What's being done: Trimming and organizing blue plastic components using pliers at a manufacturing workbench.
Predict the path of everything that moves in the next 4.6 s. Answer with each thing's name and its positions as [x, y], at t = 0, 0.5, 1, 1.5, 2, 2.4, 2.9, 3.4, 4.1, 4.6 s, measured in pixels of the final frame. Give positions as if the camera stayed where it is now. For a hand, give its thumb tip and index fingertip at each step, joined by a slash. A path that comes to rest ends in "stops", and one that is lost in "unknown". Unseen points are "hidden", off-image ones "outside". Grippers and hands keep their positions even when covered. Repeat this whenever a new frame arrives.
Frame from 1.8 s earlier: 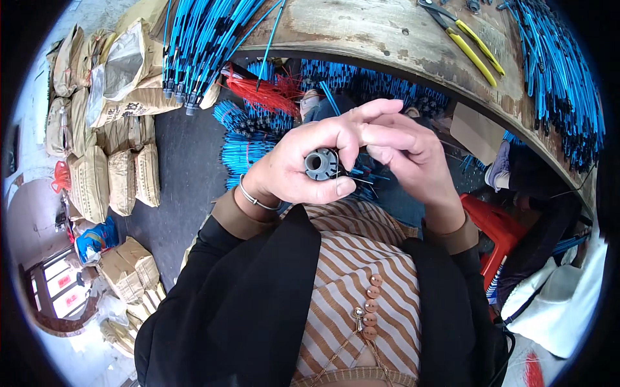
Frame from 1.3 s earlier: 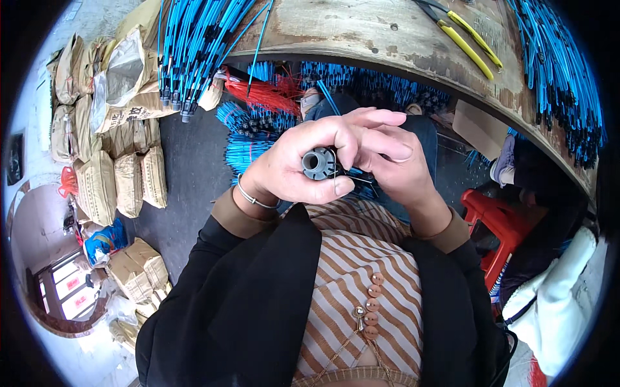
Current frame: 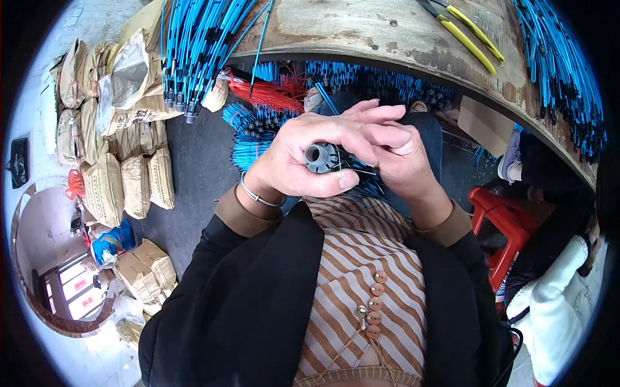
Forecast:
yellow-handled pliers: [455, 22] [455, 22] [455, 22] [455, 22] [457, 11] [456, 139] [447, 132] [449, 137] [470, 129] [475, 133]
blue umbrella rib assembly with gray hub: [331, 164] [332, 153] [337, 149] [348, 134] [344, 144] [354, 142] [368, 148] [363, 138] [375, 143] [382, 147]
left hand: [350, 186]/[373, 158] [358, 167]/[360, 157] [364, 156]/[360, 145] [367, 124]/[354, 119] [364, 138]/[372, 110] [374, 140]/[395, 78] [385, 155]/[416, 92] [385, 137]/[415, 78] [391, 141]/[425, 94] [404, 155]/[438, 119]
right hand: [354, 156]/[344, 143] [362, 161]/[356, 144] [360, 155]/[354, 137] [481, 103]/[488, 80] [464, 27]/[468, 10] [468, 162]/[450, 91] [499, 146]/[453, 111] [485, 165]/[445, 120] [481, 129]/[465, 116] [477, 129]/[461, 126]

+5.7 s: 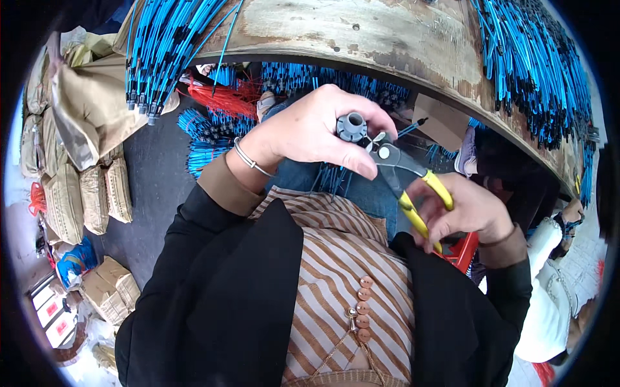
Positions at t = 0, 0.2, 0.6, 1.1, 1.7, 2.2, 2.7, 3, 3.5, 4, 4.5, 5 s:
yellow-handled pliers: [409, 184] [410, 191] [409, 198] [412, 194] [405, 183] [411, 156] [413, 150] [416, 146] [421, 155] [408, 151] [414, 152] [469, 128]
blue umbrella rib assembly with gray hub: [345, 145] [349, 145] [352, 148] [356, 145] [346, 139] [343, 138] [339, 138] [334, 137] [337, 138] [335, 136] [338, 138] [333, 124]
left hand: [371, 176]/[385, 139] [370, 180]/[387, 144] [371, 171]/[388, 137] [369, 168]/[388, 142] [366, 163]/[382, 135] [375, 148]/[376, 129] [366, 141]/[370, 126] [365, 143]/[368, 127] [361, 151]/[366, 136] [360, 152]/[368, 132] [361, 152]/[370, 133] [347, 107]/[369, 54]
right hand: [430, 248]/[404, 205] [430, 249]/[395, 206] [432, 244]/[401, 203] [437, 244]/[404, 208] [433, 245]/[391, 205] [425, 188]/[413, 146] [434, 194]/[427, 184] [435, 188]/[429, 183] [437, 194]/[432, 186] [433, 190]/[432, 190] [434, 193]/[431, 187] [418, 156]/[415, 120]

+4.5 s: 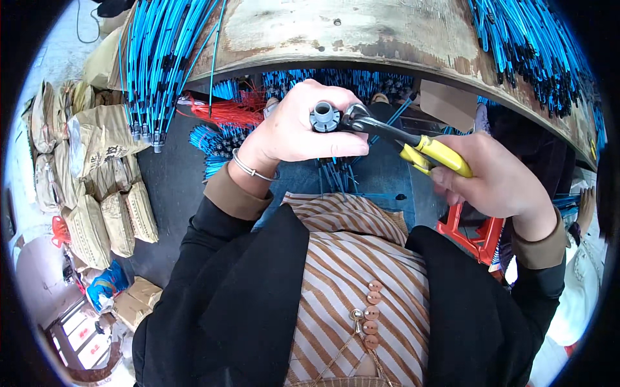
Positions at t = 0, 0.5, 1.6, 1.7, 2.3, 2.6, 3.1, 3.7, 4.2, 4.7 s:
yellow-handled pliers: [413, 141] [467, 106] [331, 89] [322, 80] [400, 65] [323, 115] [318, 111] [347, 128] [317, 81] [353, 113]
blue umbrella rib assembly with gray hub: [330, 141] [321, 129] [312, 137] [310, 141] [276, 150] [269, 151] [278, 146] [289, 139] [293, 143] [289, 139]
left hand: [356, 152]/[363, 131] [330, 110]/[344, 50] [327, 142]/[332, 100] [323, 147]/[332, 103] [268, 163]/[288, 86] [252, 161]/[270, 83] [278, 138]/[283, 104] [301, 120]/[291, 99] [324, 147]/[313, 104] [310, 141]/[300, 107]
right hand: [440, 182]/[436, 176] [418, 146]/[410, 108] [343, 134]/[326, 95] [342, 134]/[322, 90] [435, 96]/[402, 41] [389, 110]/[332, 75] [374, 108]/[317, 79] [393, 142]/[366, 100] [326, 116]/[315, 69] [387, 110]/[361, 77]

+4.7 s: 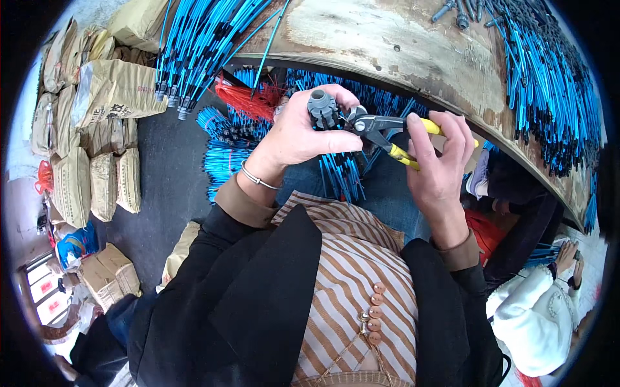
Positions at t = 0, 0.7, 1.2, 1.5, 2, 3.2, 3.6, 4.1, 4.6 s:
yellow-handled pliers: [399, 135] [401, 192] [400, 175] [404, 195] [417, 172] [452, 77] [462, 91] stops
blue umbrella rib assembly with gray hub: [335, 143] [344, 157] [338, 152] [344, 163] [353, 157] [340, 136] [317, 134] [407, 206] [362, 180]
left hand: [356, 150]/[353, 116] [364, 187]/[377, 154] [361, 187]/[373, 150] [366, 190]/[379, 155] [376, 178]/[382, 150] [365, 110]/[356, 93] [228, 47]/[253, 48] [308, 117]/[335, 123] [344, 187]/[347, 148]
right hand: [423, 140]/[417, 107] [418, 246]/[388, 209] [415, 242]/[391, 191] [428, 252]/[401, 201] [447, 203]/[431, 148] [464, 114]/[467, 89] [465, 144]/[483, 117] [405, 249]/[450, 204] [355, 194]/[367, 170]

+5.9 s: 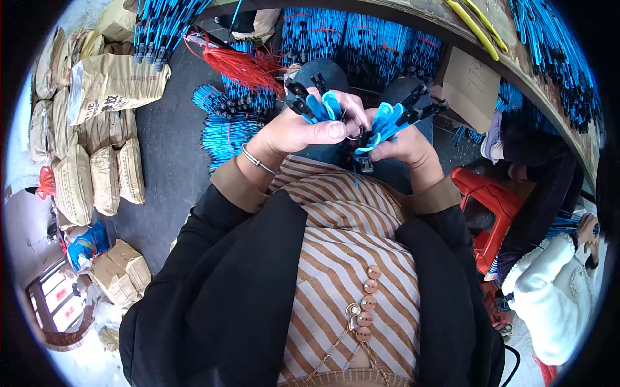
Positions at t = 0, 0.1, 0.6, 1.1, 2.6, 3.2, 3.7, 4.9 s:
blue umbrella rib assembly with gray hub: [358, 131] [358, 132] [354, 118] [384, 109] [334, 124] [340, 126] [340, 116] [366, 144]
left hand: [346, 136]/[365, 123] [350, 141]/[366, 130] [348, 104]/[347, 102] [346, 127]/[375, 68] [323, 109]/[346, 65] [331, 114]/[352, 102] [320, 129]/[348, 96] [364, 142]/[376, 116]
right hand: [363, 154]/[358, 134] [360, 155]/[354, 136] [356, 128]/[364, 121] [367, 129]/[366, 101] [339, 141]/[346, 126] [342, 142]/[348, 127] [343, 136]/[351, 118] [374, 151]/[370, 140]

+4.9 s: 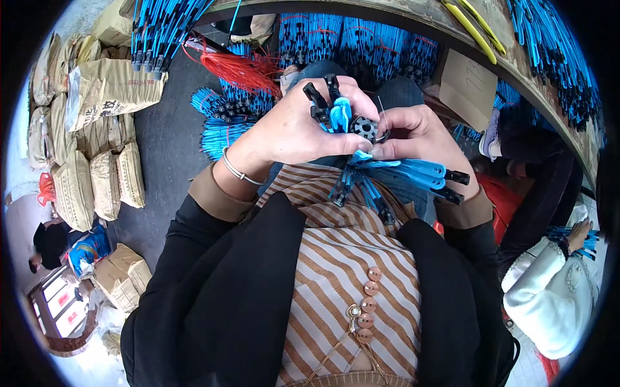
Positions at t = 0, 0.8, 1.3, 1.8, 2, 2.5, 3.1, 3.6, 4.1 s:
blue umbrella rib assembly with gray hub: [366, 150] [376, 158] [376, 146] [367, 134] [364, 114] [358, 116] [351, 116] [384, 120] [381, 100]
left hand: [364, 149]/[375, 123] [365, 162]/[389, 117] [367, 162]/[391, 114] [347, 106]/[383, 59] [313, 97]/[326, 63] [356, 130]/[348, 104] [358, 130]/[354, 106] [368, 139]/[355, 125] [365, 124]/[341, 115]
right hand: [374, 157]/[370, 145] [380, 162]/[379, 141] [383, 170]/[368, 135] [362, 150]/[352, 108] [357, 136]/[357, 90] [356, 136]/[355, 97] [378, 125]/[393, 95] [393, 126]/[387, 113] [401, 109]/[392, 95]

